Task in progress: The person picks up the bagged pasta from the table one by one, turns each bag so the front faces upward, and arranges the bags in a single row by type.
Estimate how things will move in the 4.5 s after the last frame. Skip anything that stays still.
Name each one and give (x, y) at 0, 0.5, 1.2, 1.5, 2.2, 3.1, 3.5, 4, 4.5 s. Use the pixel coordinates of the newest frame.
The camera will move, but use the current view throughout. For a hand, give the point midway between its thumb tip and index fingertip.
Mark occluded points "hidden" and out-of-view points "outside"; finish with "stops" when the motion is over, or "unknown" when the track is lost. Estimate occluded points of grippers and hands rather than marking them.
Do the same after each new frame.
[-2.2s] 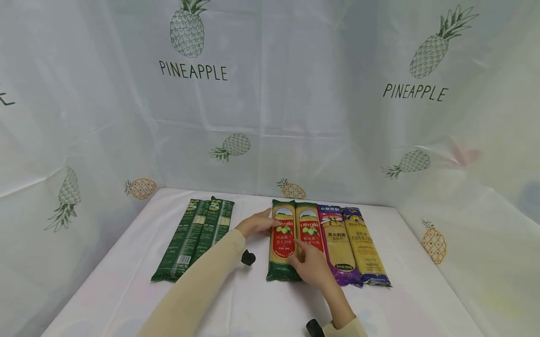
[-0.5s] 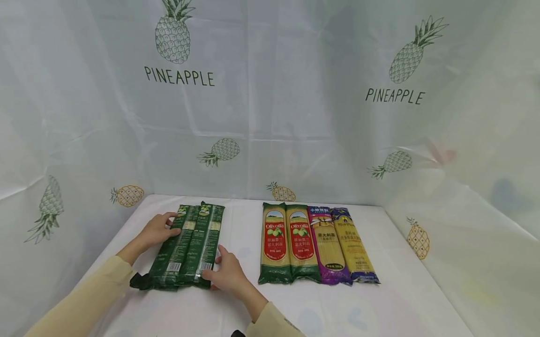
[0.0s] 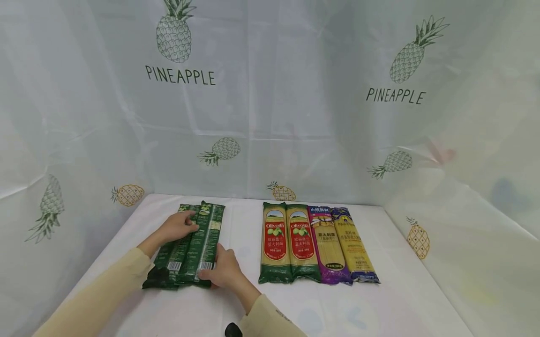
green Olivoilà spaghetti bag: (203, 244) (205, 244) (208, 244) (209, 243) (230, 238) (273, 240) stops
left hand: (195, 222) (202, 222) (210, 223) (211, 221) (232, 210) (267, 211) (268, 210) (274, 211) (272, 210)
right hand: (204, 261) (206, 263) (209, 263) (211, 263) (237, 258) (279, 250) stops

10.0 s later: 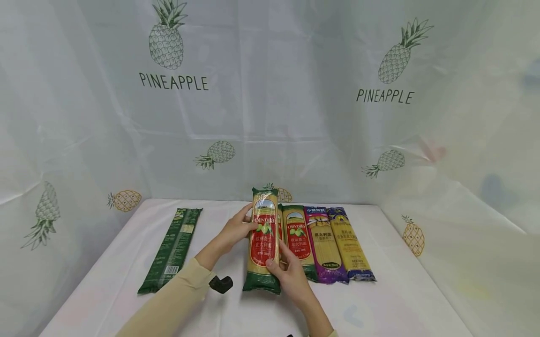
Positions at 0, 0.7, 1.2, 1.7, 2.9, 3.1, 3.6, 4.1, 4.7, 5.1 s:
green Olivoilà spaghetti bag: (263, 240) (256, 243) (246, 241) stops
left hand: (257, 214) (249, 215) (241, 215) (239, 217) (241, 221) (240, 221) (240, 220) (241, 221) (234, 224) (206, 223)
right hand: (272, 250) (264, 253) (252, 250) (249, 250) (249, 252) (249, 255) (249, 254) (249, 254) (250, 255) (240, 252)

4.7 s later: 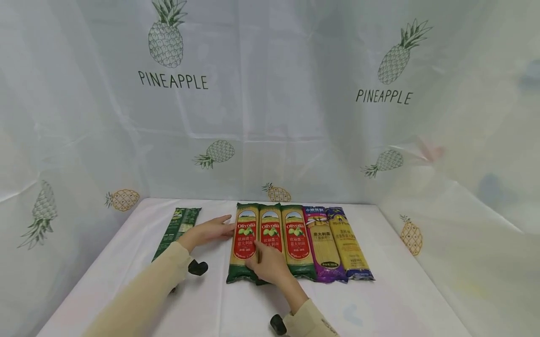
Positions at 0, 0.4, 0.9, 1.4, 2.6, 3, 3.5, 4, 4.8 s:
green Olivoilà spaghetti bag: (171, 245) (171, 245) (171, 245) (171, 250) (192, 248) (227, 242) (255, 236) (263, 237) (267, 234)
left hand: (233, 224) (205, 222) (155, 225) (170, 223) (194, 219) (225, 210) (253, 201) (261, 204) (265, 207)
right hand: (250, 254) (239, 252) (194, 261) (179, 264) (198, 264) (234, 260) (267, 249) (271, 252) (274, 249)

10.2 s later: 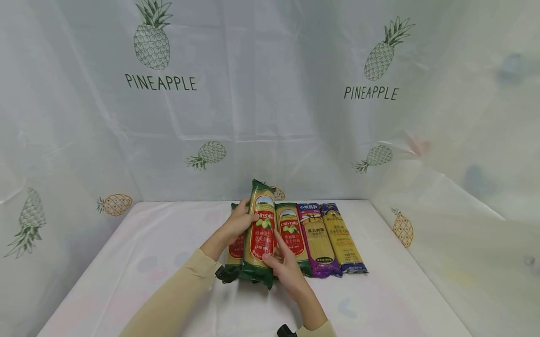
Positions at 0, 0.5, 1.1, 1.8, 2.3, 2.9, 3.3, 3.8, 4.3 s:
green Olivoilà spaghetti bag: (260, 233) (259, 234) (256, 237) (245, 237) (229, 236) (216, 240) (213, 243) stops
left hand: (256, 208) (256, 205) (252, 207) (243, 207) (228, 208) (213, 215) (209, 220) stops
right hand: (269, 243) (269, 243) (264, 245) (253, 244) (236, 243) (219, 245) (216, 249) stops

